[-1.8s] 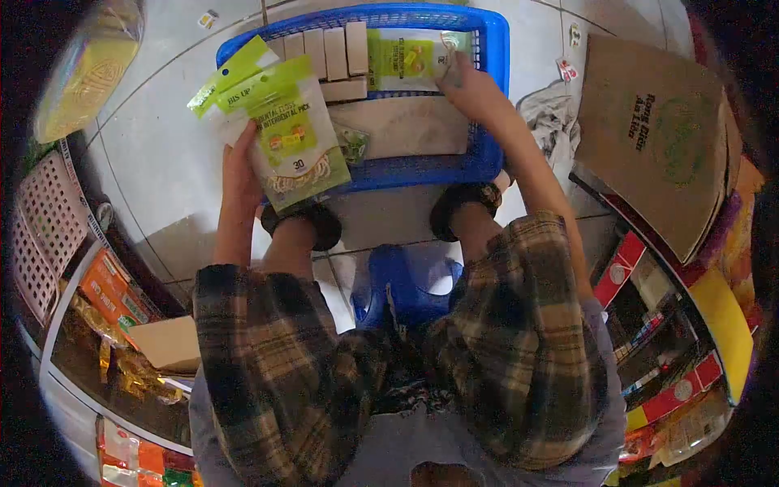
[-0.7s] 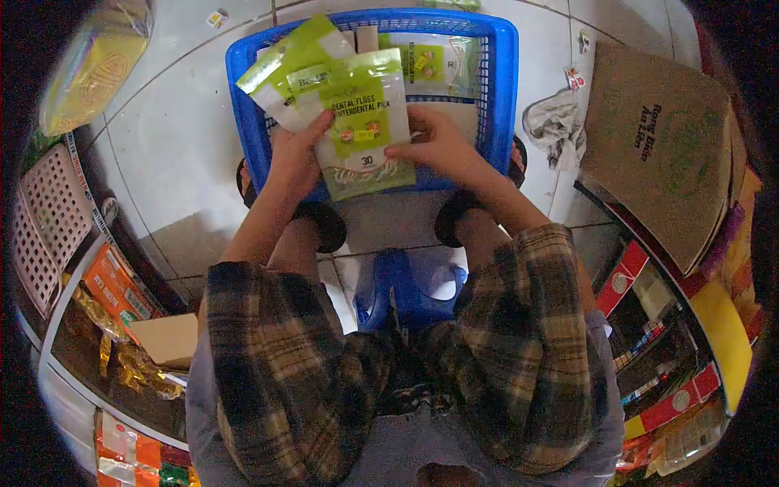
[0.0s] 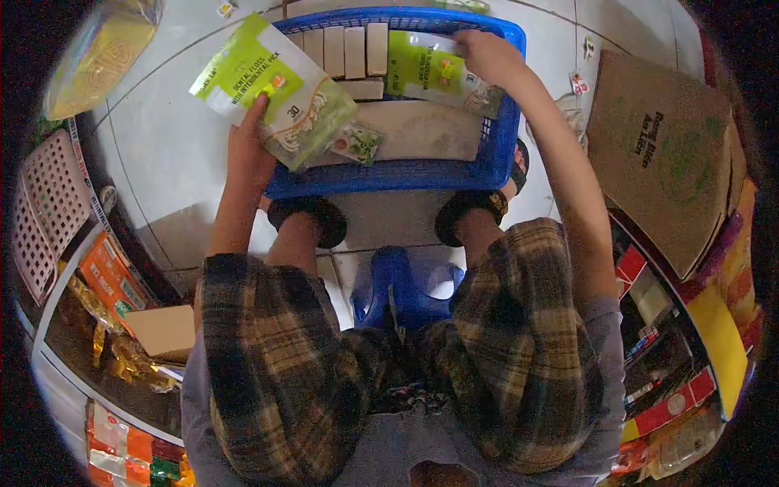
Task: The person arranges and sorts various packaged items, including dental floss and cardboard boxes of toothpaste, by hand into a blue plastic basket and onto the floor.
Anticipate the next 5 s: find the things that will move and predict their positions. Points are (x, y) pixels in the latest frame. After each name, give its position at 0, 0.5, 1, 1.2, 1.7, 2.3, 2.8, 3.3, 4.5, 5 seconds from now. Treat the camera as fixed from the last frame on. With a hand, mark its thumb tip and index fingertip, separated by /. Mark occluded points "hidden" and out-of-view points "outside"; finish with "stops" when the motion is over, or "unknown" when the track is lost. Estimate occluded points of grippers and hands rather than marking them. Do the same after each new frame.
bunch of green and white floss pouches: (276, 94) (277, 103) (306, 99) (324, 88) (462, 63) (436, 63) (437, 65) (437, 65) hidden hidden
green and white floss pouch: hidden hidden hidden hidden hidden outside outside outside (437, 62) (429, 69)
left hand: (269, 102)/(270, 91) (266, 110)/(271, 101) (299, 107)/(303, 98) (313, 95)/(324, 86) (338, 128)/(346, 134) (304, 119)/(315, 120) (317, 133)/(328, 130) (290, 113)/(301, 111) (299, 136)/(309, 127) (308, 164)/(317, 154)
right hand: (469, 53)/(455, 39) (436, 78)/(432, 48) (423, 94)/(422, 51) (414, 98)/(422, 76) (507, 73)/(509, 62) (458, 79)/(494, 45) outside outside (490, 48)/(483, 33) (453, 85)/(464, 39)

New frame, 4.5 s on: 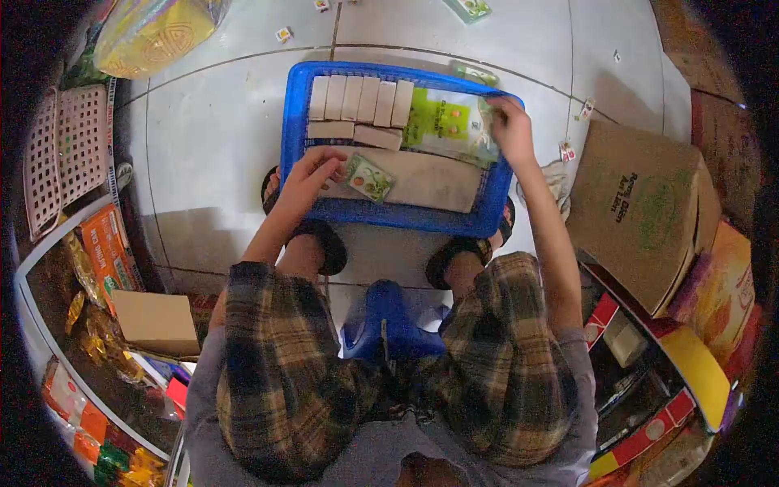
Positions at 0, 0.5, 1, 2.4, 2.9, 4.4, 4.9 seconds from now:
left hand: (336, 163)/(344, 158) (339, 188)/(347, 181) (356, 183)/(362, 181) (405, 146)/(429, 108) (368, 153)/(379, 111) (337, 136)/(315, 106) (308, 142)/(282, 121)
right hand: (495, 117)/(491, 104) (461, 145)/(476, 108) (452, 148)/(469, 106) (446, 153)/(434, 122) (405, 124)/(418, 94) (511, 165)/(522, 150) (513, 168)/(505, 156)

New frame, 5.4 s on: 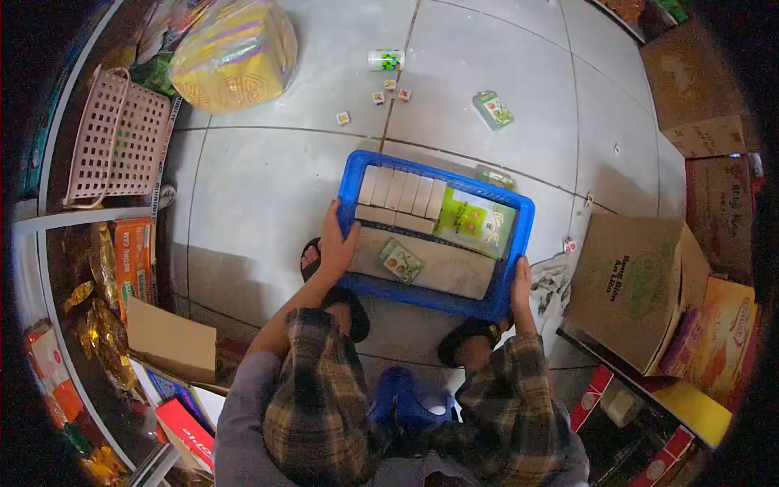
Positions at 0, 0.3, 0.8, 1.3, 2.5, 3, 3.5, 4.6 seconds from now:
handful of small white picture cubes: (388, 94) (388, 94) (388, 94) (394, 95) (408, 242) (413, 287) hidden (486, 274)
left hand: (355, 224)/(337, 202) (354, 222)/(337, 204) (350, 136)/(335, 115) (399, 109)/(394, 78) (410, 233)/(416, 219) (425, 268)/(436, 269) (459, 285)/(470, 258) (391, 168)/(376, 164)
right hand: (523, 258)/(513, 256) (524, 258)/(513, 259) (524, 260)/(511, 261) (523, 256)/(508, 258) (471, 266)/(483, 237) (429, 291)/(424, 259) (463, 236)/(446, 231) (500, 256)/(483, 253)

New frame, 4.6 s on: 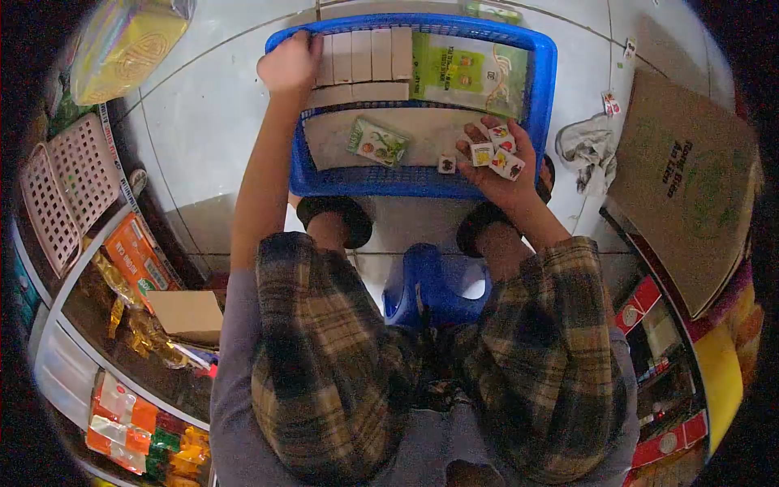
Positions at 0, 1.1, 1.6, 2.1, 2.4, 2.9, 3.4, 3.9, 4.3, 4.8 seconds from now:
small green floss pick case: (379, 141) (379, 141) (379, 141) (379, 141) (379, 141) (377, 145) (380, 149) (369, 148) (442, 163) (489, 150)
handful of small white picture cubes: (497, 151) (482, 146) (459, 140) (452, 145) (461, 158) (436, 165) (418, 164) (412, 162) (389, 159) (359, 156)
left hand: (323, 39)/(306, 41) (206, 131)/(212, 138) (205, 144)/(210, 160) (219, 143)/(220, 150) (228, 140)/(221, 148) (375, 157)/(354, 110) (390, 167)/(380, 118) (380, 171)/(354, 116) (429, 184)/(452, 124) (474, 169)/(499, 141)
right hand: (512, 126)/(484, 122) (496, 124)/(470, 122) (471, 114)/(443, 115) (457, 120)/(438, 118) (455, 163)/(456, 142) (445, 161)/(441, 142) (437, 168)/(434, 134) (413, 179)/(416, 149) (417, 229)/(403, 199) (469, 279)/(458, 254)

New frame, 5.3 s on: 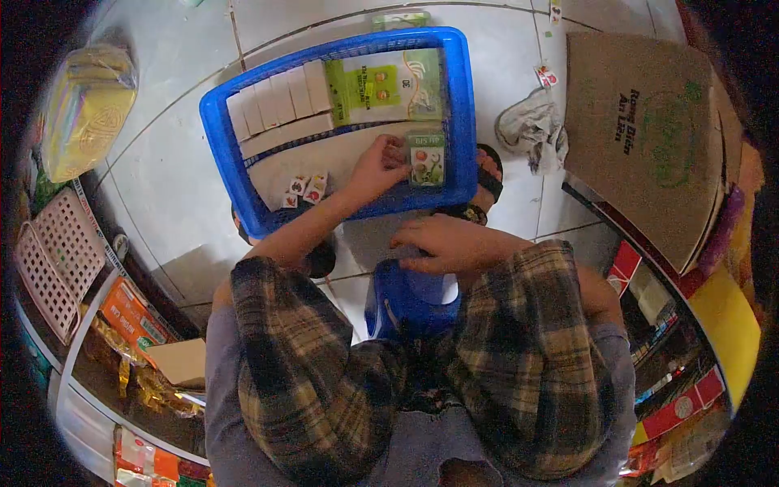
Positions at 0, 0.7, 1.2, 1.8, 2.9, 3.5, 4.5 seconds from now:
small green floss pick case: (400, 21) (391, 23) (403, 33) outside outside (401, 140) (380, 168)
small green floss pick case: hidden outside outside outside outside (333, 221) (302, 206)
white jar with green label: hidden outside outside outside (140, 111) (291, 172) (253, 174)
left hand: (409, 169)/(399, 144) (365, 165)/(371, 154) (242, 60)/(255, 52) outside (117, 137)/(152, 83) (259, 198)/(307, 157) (221, 206)/(255, 160)
right hand: (407, 268)/(399, 248) (389, 18)/(389, 4) (395, 31)/(388, 6) outside outside (395, 125)/(378, 130) (387, 153)/(381, 133)

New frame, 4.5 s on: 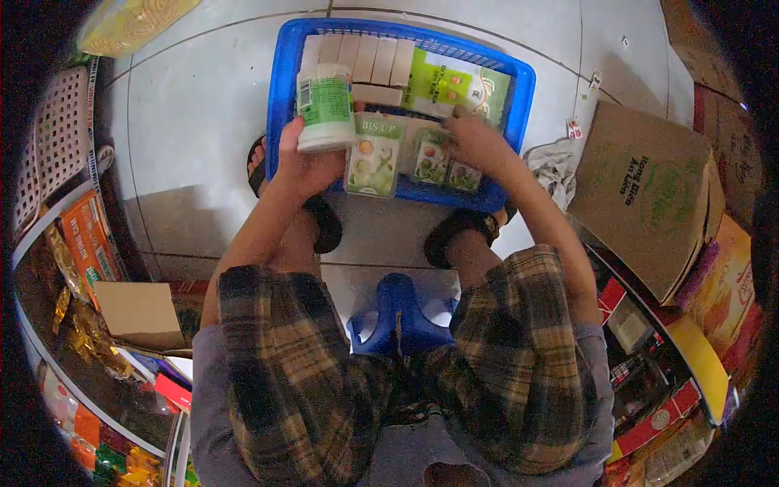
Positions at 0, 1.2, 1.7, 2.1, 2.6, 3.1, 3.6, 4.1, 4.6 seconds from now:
small green floss pick case: (374, 155) (394, 152) (394, 159) stops
white jar with green label: (325, 107) (327, 102) (380, 130) (416, 114) (383, 130) (399, 125) (372, 140) (357, 149) (347, 159)
handful of small white picture cubes: (343, 154) (343, 154) (350, 156) (355, 157) (340, 158) (353, 158) (289, 104) (294, 123) (312, 142)
left hand: (292, 116)/(342, 92) (332, 114)/(329, 98) (391, 162)/(361, 107) (366, 169)/(357, 126) (338, 163)/(341, 139) (347, 159)/(368, 136) (304, 116)/(290, 94) (303, 131)/(297, 117) (311, 128)/(323, 133)
right hand: (447, 144)/(445, 125) (396, 144)/(395, 122) (389, 149)/(393, 106) (418, 119)/(437, 91) (384, 132)/(406, 103) (401, 126)/(422, 100) (370, 143)/(390, 109) (349, 149)/(360, 120) (323, 140)/(314, 110)

